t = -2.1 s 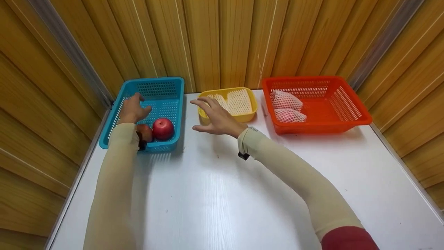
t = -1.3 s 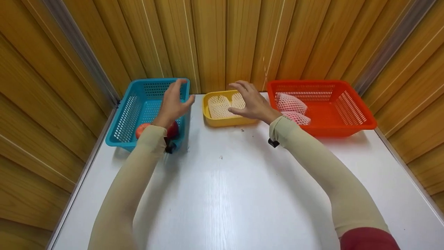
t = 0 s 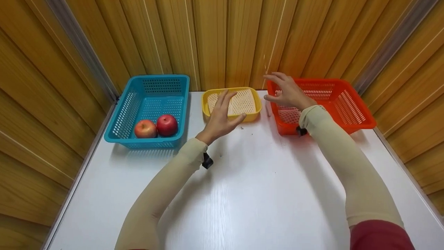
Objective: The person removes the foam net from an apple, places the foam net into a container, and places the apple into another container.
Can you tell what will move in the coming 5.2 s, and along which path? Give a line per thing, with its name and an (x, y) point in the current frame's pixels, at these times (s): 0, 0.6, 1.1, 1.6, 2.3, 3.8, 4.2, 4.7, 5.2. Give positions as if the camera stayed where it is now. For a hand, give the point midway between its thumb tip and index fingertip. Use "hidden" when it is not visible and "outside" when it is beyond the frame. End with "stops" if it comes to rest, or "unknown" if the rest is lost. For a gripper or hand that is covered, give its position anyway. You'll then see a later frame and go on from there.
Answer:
left hand: (245, 106) (258, 111) (268, 114) (279, 116) (286, 118) stops
right hand: (268, 90) (280, 89) (282, 91) (284, 95) (286, 98) (286, 102) (287, 105) (287, 102) (289, 101)

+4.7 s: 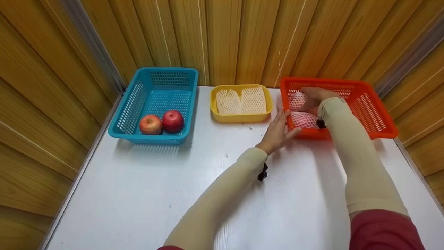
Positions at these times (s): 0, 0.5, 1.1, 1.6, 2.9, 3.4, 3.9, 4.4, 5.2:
pinkish-red apple: (299, 101) (300, 99) (301, 96) (304, 95) (307, 93) (309, 94) (310, 96) (311, 97) (310, 101)
white foam net: (299, 101) (299, 100) (300, 97) (304, 96) (307, 95) (309, 95) (309, 97) (309, 98) (308, 101)
left hand: (299, 121) (299, 122) (300, 121) (300, 122) (293, 121) (289, 122) (277, 122) (263, 123) (243, 126)
right hand: (301, 103) (303, 102) (304, 99) (308, 98) (309, 96) (312, 97) (312, 100) (312, 101) (310, 104)

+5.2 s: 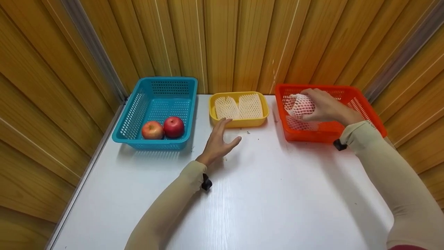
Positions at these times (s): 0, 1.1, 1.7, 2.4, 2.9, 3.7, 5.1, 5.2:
pinkish-red apple: (302, 106) (299, 111) (288, 113) (278, 115) (269, 118) (257, 127) (242, 139) (241, 140)
white foam net: (301, 106) (297, 111) (286, 114) (276, 115) (267, 119) (255, 127) (241, 140) (240, 140)
left hand: (240, 131) (225, 133) (222, 135) (219, 135) (217, 135) stops
right hand: (303, 109) (299, 113) (288, 116) (277, 118) (268, 122) (256, 130) (243, 141) (242, 142)

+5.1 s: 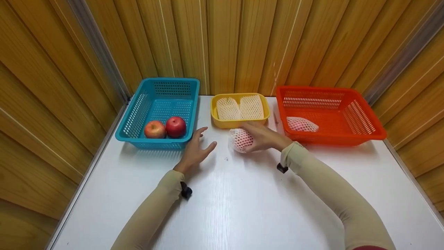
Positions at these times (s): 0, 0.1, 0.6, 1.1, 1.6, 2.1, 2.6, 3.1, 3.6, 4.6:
pinkish-red apple: (243, 140) (242, 140) (240, 141) (241, 140) (242, 140) (242, 142) (243, 147) (244, 149) stops
white foam net: (242, 140) (241, 140) (240, 141) (241, 140) (242, 141) (242, 142) (243, 146) (245, 148) (245, 148) (249, 149)
left hand: (216, 137) (215, 137) (215, 137) (214, 137) (216, 136) (219, 138) (224, 143) (227, 147) (230, 150) (241, 147)
right hand: (243, 142) (243, 142) (241, 142) (241, 141) (243, 141) (248, 142) (253, 143) (255, 145) (259, 145) (267, 148)

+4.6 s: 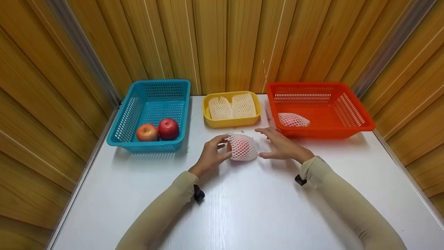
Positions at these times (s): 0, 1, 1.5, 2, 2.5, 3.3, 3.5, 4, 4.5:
pinkish-red apple: (239, 148) (239, 148) (238, 148) (236, 147) (232, 146) (224, 146) (220, 147) (213, 148) (213, 147)
white foam net: (243, 147) (247, 149) (246, 149) (245, 149) (243, 147) (238, 145) (239, 143) (235, 138) (237, 137)
left hand: (235, 146) (241, 148) (241, 148) (241, 150) (237, 149) (231, 149) (229, 149) (220, 149) (220, 150)
right hand: (260, 145) (265, 147) (261, 148) (254, 150) (249, 149) (250, 144) (250, 142) (248, 137) (248, 132)

